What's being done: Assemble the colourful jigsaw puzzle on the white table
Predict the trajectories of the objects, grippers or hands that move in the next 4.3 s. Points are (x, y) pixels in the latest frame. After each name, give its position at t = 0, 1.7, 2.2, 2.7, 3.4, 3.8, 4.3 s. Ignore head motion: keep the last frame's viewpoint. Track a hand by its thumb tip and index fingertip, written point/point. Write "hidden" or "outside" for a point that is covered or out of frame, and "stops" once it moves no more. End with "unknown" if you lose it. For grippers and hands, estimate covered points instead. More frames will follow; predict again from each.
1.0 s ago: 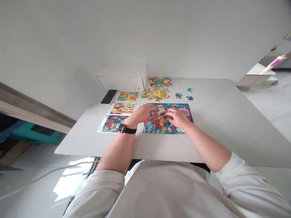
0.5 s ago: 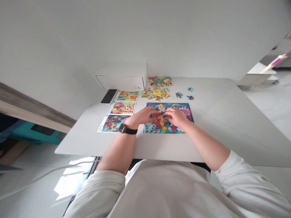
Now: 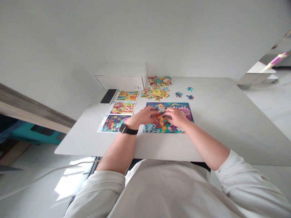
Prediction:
left hand: (157, 122)/(161, 114) (158, 118)/(162, 117) (158, 121)/(160, 122) unknown
right hand: (165, 118)/(162, 117) (166, 121)/(163, 120) (166, 122)/(162, 120) (166, 123)/(161, 119) (198, 96)/(195, 94) (191, 100)/(190, 96) (188, 95)/(192, 94)

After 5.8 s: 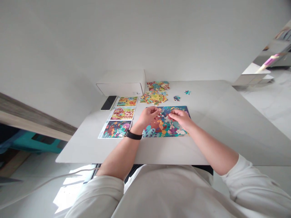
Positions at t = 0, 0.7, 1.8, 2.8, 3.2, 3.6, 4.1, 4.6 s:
dark blue and purple jigsaw piece: (166, 112) (168, 110) (160, 112) (167, 114) (166, 115) (168, 114) (165, 119) (160, 122)
left hand: (163, 109)/(159, 114) (155, 104)/(153, 110) (161, 110)/(159, 110) (166, 114)/(163, 115) (164, 113)/(162, 115) (161, 110)/(159, 113) (158, 121)/(158, 116) (157, 124)/(159, 120)
right hand: (168, 114)/(170, 116) (170, 111)/(172, 114) (176, 106)/(176, 107) (170, 113)/(170, 114) (170, 118)/(167, 111) (167, 122)/(164, 115) (169, 121)/(166, 118) (173, 115)/(170, 113)

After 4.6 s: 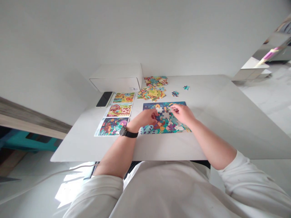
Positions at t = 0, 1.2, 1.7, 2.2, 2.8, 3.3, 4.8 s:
dark blue and purple jigsaw piece: (158, 118) (158, 109) (163, 112) (165, 111) stops
left hand: (155, 121)/(157, 117) (157, 108)/(155, 108) (161, 109)/(158, 109) (163, 110)/(161, 110) (163, 109)/(161, 113) (163, 110)/(160, 110) (156, 111)/(157, 111)
right hand: (172, 111)/(169, 109) (181, 104)/(178, 101) (168, 114)/(167, 113) (169, 112)/(170, 114) (170, 109)/(171, 111) (168, 110)/(169, 111) (171, 112)/(168, 110)

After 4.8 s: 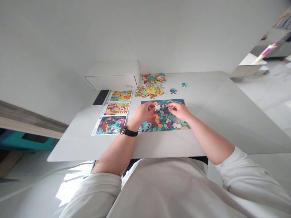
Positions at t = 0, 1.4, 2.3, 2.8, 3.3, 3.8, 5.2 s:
dark blue and purple jigsaw piece: (164, 109) (160, 111) (163, 105) (156, 100) (164, 104) (164, 106) (164, 112)
left hand: (154, 109)/(155, 109) (156, 113)/(160, 107) (161, 109)/(159, 107) (156, 102)/(152, 104) (166, 109)/(161, 111) (162, 111)/(160, 107) (157, 117)/(163, 116)
right hand: (168, 110)/(166, 108) (170, 107)/(168, 104) (168, 106)/(166, 103) (170, 104)/(168, 102) (166, 106)/(168, 107) (166, 109)/(166, 104) (166, 115)/(163, 115)

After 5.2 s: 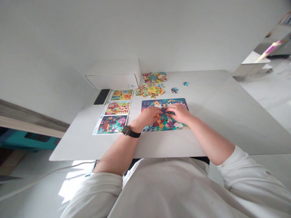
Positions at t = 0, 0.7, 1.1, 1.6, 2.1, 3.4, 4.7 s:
left hand: (158, 117)/(164, 116) (159, 119)/(164, 117) (160, 119)/(164, 117) (166, 123)/(169, 115) (167, 123)/(168, 115) (164, 121)/(166, 113) (154, 108)/(157, 104)
right hand: (168, 115)/(164, 114) (168, 114)/(164, 114) (170, 112)/(168, 108) (172, 111)/(169, 110) (171, 112)/(169, 113) (169, 116)/(165, 114) (186, 86)/(187, 83)

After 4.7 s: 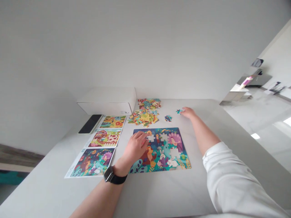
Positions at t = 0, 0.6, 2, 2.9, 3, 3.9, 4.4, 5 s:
turquoise jigsaw piece: (179, 111) (180, 115) (163, 137) (163, 140) (161, 143) (162, 149) (175, 150) (176, 155)
left hand: (147, 140)/(150, 136) (149, 141)/(152, 137) (142, 129)/(145, 133) (152, 136)/(149, 138) (154, 139)/(152, 140) (159, 142)/(153, 147) (163, 154)/(165, 148) (166, 162)/(171, 156)
right hand: (180, 113)/(181, 110) (181, 118)/(181, 115) (164, 136)/(168, 135) (166, 137)/(169, 138) (164, 139)/(167, 140) (165, 147)/(161, 142) (179, 150)/(175, 147) (179, 155)/(176, 153)

